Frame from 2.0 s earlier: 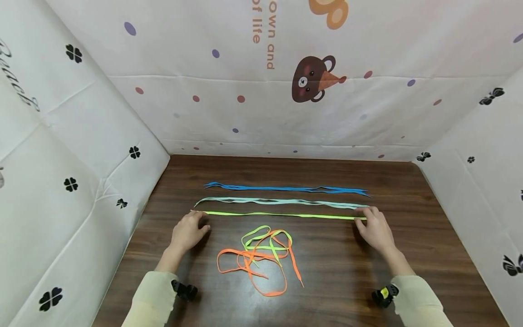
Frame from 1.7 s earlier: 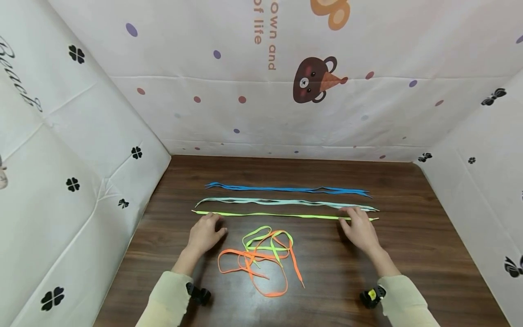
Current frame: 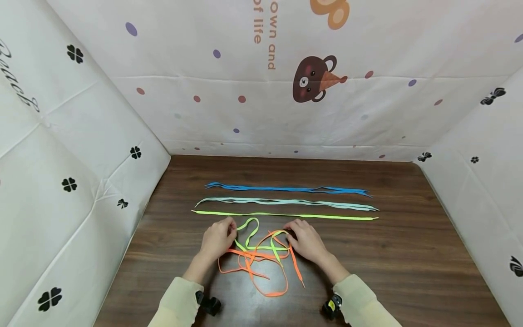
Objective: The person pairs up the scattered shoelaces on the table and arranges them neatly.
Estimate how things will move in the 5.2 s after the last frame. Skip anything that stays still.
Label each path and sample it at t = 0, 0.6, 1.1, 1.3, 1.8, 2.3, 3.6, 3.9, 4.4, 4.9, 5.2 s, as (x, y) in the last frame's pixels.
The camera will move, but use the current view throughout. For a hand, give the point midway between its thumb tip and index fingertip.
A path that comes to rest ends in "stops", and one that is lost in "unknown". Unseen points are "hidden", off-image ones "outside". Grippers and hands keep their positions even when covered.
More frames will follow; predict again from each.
neon green shoelace: (255, 247) (250, 247) (248, 246) (247, 246) (247, 246) (247, 245) (254, 240) (257, 239) (264, 241) (270, 239) (271, 238)
orange shoelace: (250, 268) (250, 268) (250, 268) (250, 268) (250, 268) (250, 268) (262, 268) (265, 267) (277, 267) (283, 265) (284, 265)
orange shoelace: (279, 249) (279, 249) hidden hidden hidden hidden (287, 260) (291, 258) (302, 258) (311, 258) (316, 259)
left hand: (235, 233) (217, 229) (205, 230) (204, 231) (203, 234) (201, 233) (194, 231) stops
right hand: (287, 234) (279, 236) (259, 245) (252, 248) (251, 249) (252, 249) (285, 249) (296, 249) (314, 252) (329, 251) (337, 251)

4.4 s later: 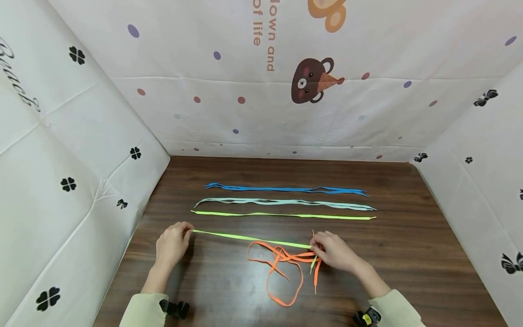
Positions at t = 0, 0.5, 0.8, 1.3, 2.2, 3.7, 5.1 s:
neon green shoelace: (263, 241) (269, 239) (270, 237) (273, 236) (275, 230) (283, 216) (284, 218)
orange shoelace: (276, 266) (282, 264) (283, 264) (287, 263) (291, 263) stops
orange shoelace: (301, 257) (310, 257) (315, 258) (322, 255) (328, 252) stops
left hand: (190, 233) (190, 231) (191, 230) (188, 229) (182, 227) (190, 215) (191, 217)
right hand: (313, 251) (327, 250) (335, 249) (348, 248) (370, 236) (380, 222) (383, 225)

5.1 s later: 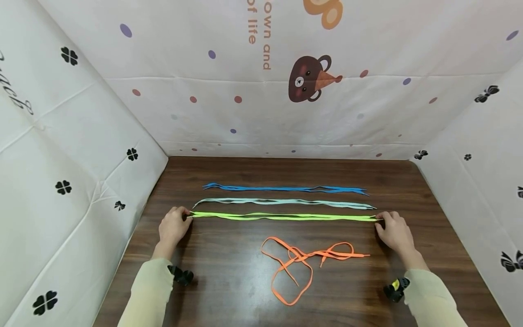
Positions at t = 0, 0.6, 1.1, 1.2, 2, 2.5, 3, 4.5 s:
orange shoelace: (289, 264) (289, 264) (289, 264) (289, 264) (289, 264) (294, 261) (294, 261) (288, 251)
left hand: (189, 218) (201, 224) (239, 234) (248, 239) (295, 279) (301, 288) (299, 288) (230, 241)
right hand: (382, 224) (375, 225) (347, 235) (341, 237) (321, 245) (319, 244) (311, 247) (292, 246)

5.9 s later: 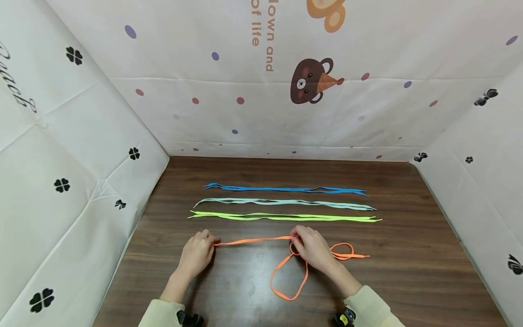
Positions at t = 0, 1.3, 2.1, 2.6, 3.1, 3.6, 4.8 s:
orange shoelace: (286, 239) (285, 239) (278, 240) (273, 239) (270, 238) (268, 236) (278, 230)
orange shoelace: (337, 254) (337, 254) (319, 256) (326, 251) (334, 249) (347, 252) (356, 256)
left hand: (215, 246) (204, 240) (189, 237) (176, 236) (170, 236) (165, 233) (182, 228)
right hand: (293, 240) (295, 242) (312, 246) (325, 247) (338, 245) (348, 243) (375, 235)

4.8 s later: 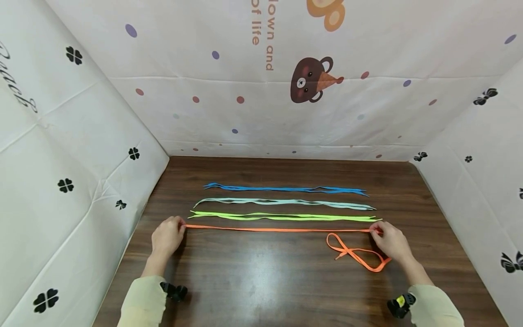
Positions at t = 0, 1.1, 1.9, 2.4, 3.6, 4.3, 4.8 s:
left hand: (182, 228) (191, 231) (203, 228) (235, 231) (316, 251) (338, 261) (344, 255)
right hand: (376, 234) (385, 239) (392, 240) (398, 255) (395, 268) (395, 265) (393, 264)

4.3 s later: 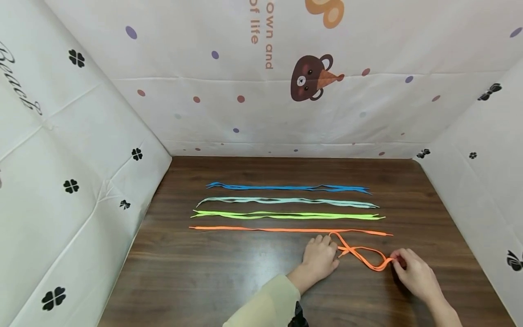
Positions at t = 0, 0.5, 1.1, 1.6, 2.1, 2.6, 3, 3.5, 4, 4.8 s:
orange shoelace: (359, 254) (360, 255) (360, 259) (348, 254) (334, 253) (311, 256) (293, 250) (288, 239) (287, 234) (286, 233)
left hand: (340, 259) (346, 254) (335, 255) (301, 256) (259, 253) (220, 250) (196, 245) (190, 235) stops
right hand: (398, 263) (396, 262) (399, 261) (400, 259) (397, 256) (399, 254) (397, 251) (392, 243) (389, 238) (387, 240)

